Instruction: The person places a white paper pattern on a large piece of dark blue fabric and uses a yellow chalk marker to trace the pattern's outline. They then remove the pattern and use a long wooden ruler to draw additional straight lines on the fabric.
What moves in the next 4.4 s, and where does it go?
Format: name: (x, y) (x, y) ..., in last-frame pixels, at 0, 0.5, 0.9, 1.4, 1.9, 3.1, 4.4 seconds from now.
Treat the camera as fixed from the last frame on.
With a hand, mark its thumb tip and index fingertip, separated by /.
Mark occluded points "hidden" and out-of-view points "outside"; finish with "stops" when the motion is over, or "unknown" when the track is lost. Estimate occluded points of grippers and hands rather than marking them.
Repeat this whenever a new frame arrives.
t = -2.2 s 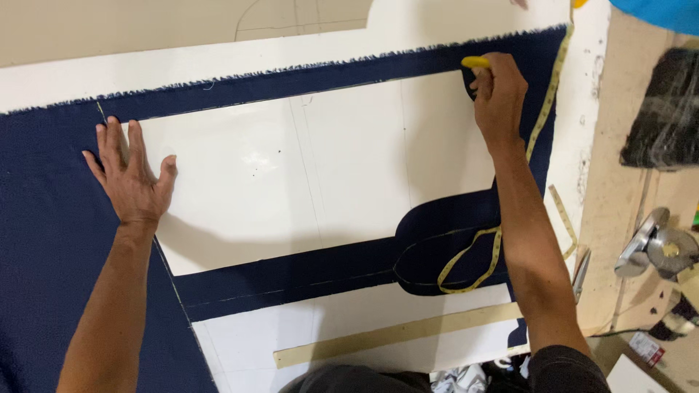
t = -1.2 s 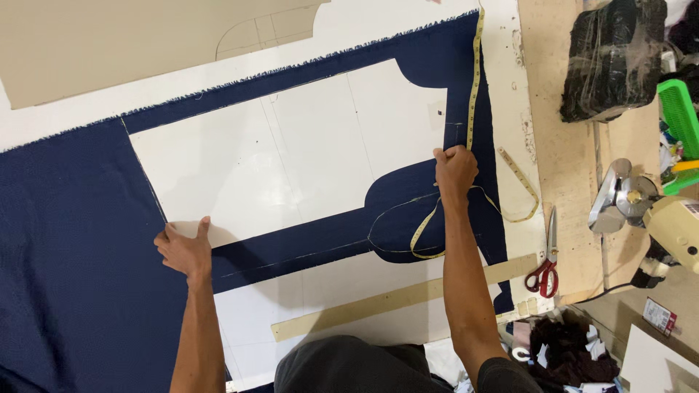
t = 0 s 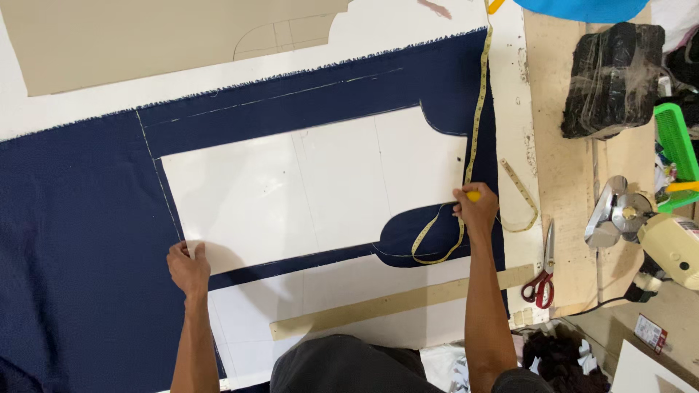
white paper pattern: (311, 191) (315, 185) (320, 150) (325, 149) (328, 145) stops
yellow chalk marker: (473, 195) (478, 191) (482, 151) (482, 147) (485, 145) (488, 152) (574, 108)
yellow measuring tape: (460, 224) (460, 224) (460, 224) (460, 224) (460, 224) (460, 224) (525, 164)
left hand: (202, 244)/(185, 245) (191, 241)/(187, 242) (199, 212)/(195, 214) (203, 210)/(198, 212) (206, 208)/(198, 212) (390, 124)/(383, 96) (406, 122)/(393, 86)
right hand: (455, 191)/(461, 190) (460, 182)/(466, 183) (467, 143)/(470, 140) (466, 138)/(470, 136) (468, 137)/(472, 137) (474, 140)/(477, 140) (554, 107)/(563, 102)

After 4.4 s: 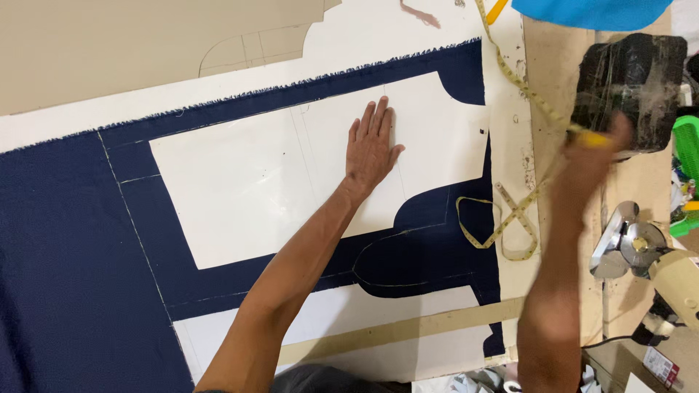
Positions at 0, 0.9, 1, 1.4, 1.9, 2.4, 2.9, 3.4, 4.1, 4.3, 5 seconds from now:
white paper pattern: (315, 170) (311, 171) (311, 169) (315, 172) (294, 204) (281, 224) (281, 225) (276, 224) (334, 191) (330, 193) (337, 188)
yellow chalk marker: (592, 139) (392, 79) (406, 77) (438, 69) (485, 194) (455, 238) (450, 239) (449, 229) (508, 173) (509, 172) (518, 174)
yellow measuring tape: (535, 194) (579, 175) stops
left hand: (403, 148)/(389, 110) (404, 152)/(396, 105) (404, 153)/(397, 107) (404, 154)/(397, 108) (381, 188)/(369, 143) (353, 210)/(334, 171) (335, 190)/(313, 154) (332, 186)/(311, 154) (367, 139)/(360, 122) (361, 176)/(348, 144) (368, 170)/(356, 136)
right hand: (569, 137)/(579, 131) (400, 77)/(398, 74) (413, 74)/(413, 73) (446, 66)/(442, 65) (483, 199)/(491, 182) (454, 241)/(458, 226) (441, 232)/(433, 227) (444, 219)/(443, 210) (463, 176)/(488, 158) (464, 174)/(491, 158) (469, 173)/(499, 156)

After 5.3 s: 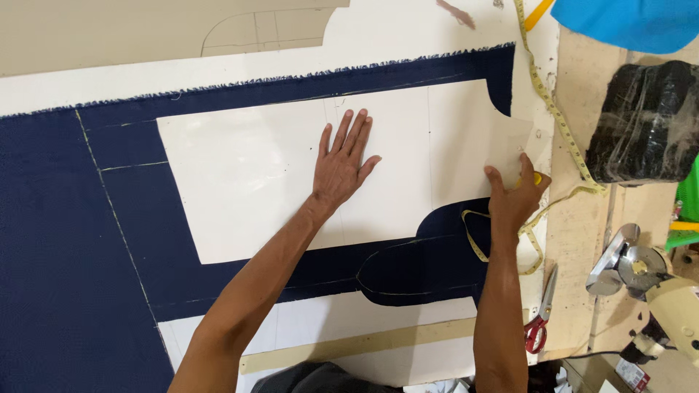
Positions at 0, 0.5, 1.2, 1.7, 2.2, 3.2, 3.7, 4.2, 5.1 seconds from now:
yellow chalk marker: (537, 178) (539, 179) (540, 179) (373, 91) (359, 87) (402, 78) (451, 68) (420, 77) (456, 75)
left hand: (380, 158)/(370, 120) (380, 158)/(371, 119) (380, 156)/(371, 119) (381, 154)/(372, 117) (383, 154)/(376, 119) (389, 124)/(385, 97) (386, 126)/(387, 95) (386, 125)/(393, 94) (388, 127)/(396, 94)
right hand: (486, 170)/(521, 156) (486, 171)/(523, 157) (495, 168)/(531, 155) (375, 95)/(373, 86) (365, 88)/(366, 80) (402, 79)/(404, 74) (448, 73)/(449, 67) (419, 77)/(421, 71) (459, 74)/(460, 72)

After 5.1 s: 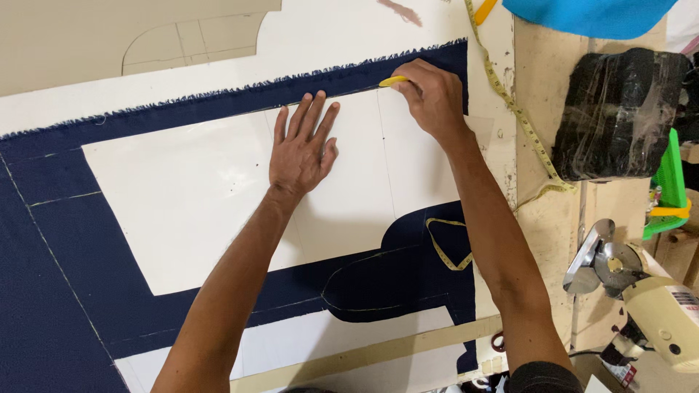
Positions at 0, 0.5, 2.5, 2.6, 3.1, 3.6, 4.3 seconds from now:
white paper pattern: (282, 189) (278, 191) (282, 188) (284, 198) (289, 185) (287, 180) (229, 238)
yellow chalk marker: (393, 81) (418, 77) (474, 232) (475, 228) (478, 206) (462, 232) (439, 268)
right hand: (396, 80)/(397, 78) (423, 79)/(424, 75) (470, 226)/(467, 223) (468, 216)/(468, 219) (466, 198)/(476, 193) (448, 182)/(457, 187) (421, 258)/(423, 254)

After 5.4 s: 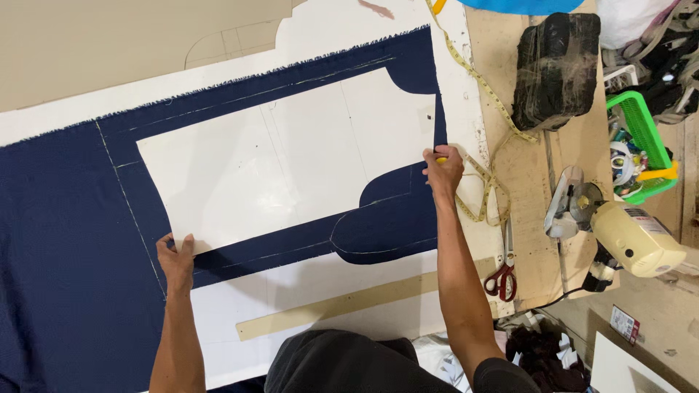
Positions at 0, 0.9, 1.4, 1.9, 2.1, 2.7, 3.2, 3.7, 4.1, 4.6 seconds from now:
white paper pattern: (284, 162) (276, 202) (274, 184) (262, 199) (272, 193) (276, 158) (276, 159) (274, 160) (275, 156) (275, 154)
yellow chalk marker: (441, 159) (438, 198) (431, 177) (421, 191) (429, 188) (437, 152) stops
left hand: (190, 237)/(173, 235) (172, 275)/(156, 273) (174, 260)/(161, 259) (157, 273)/(146, 271) (162, 267)/(152, 264) (176, 241)/(167, 239) (175, 239)/(167, 240) (252, 181)/(236, 167) (366, 123)/(354, 89) (376, 122)/(362, 89)
right hand: (426, 152)/(434, 150) (421, 194)/(425, 188) (417, 170)/(418, 169) (406, 187)/(409, 182) (413, 181)/(416, 177) (421, 146)/(425, 143) (421, 146)/(425, 144) (418, 145)/(422, 143) stops

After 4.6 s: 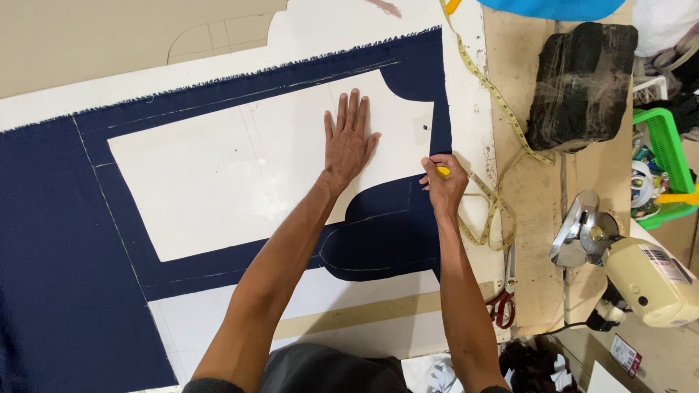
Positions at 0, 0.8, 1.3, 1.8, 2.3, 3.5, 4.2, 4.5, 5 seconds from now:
white paper pattern: (268, 166) (269, 165) (265, 166) (265, 164) (250, 184) (280, 165) (273, 162) (270, 163) (264, 164)
yellow chalk marker: (443, 171) (432, 171) (430, 172) (437, 171) (415, 211) (444, 175) (437, 175) stops
left hand: (378, 136)/(364, 99) (367, 132)/(354, 99) (365, 134)/(352, 99) (369, 133)/(355, 99) (356, 157)/(336, 129) (373, 135)/(355, 102) (369, 137)/(354, 104) (367, 136)/(352, 104) (366, 134)/(348, 104)
right hand: (424, 160)/(428, 160) (411, 161)/(417, 160) (409, 162)/(414, 161) (415, 163)/(419, 159) (397, 202)/(402, 187) (425, 165)/(429, 158) (417, 165)/(422, 158) stops

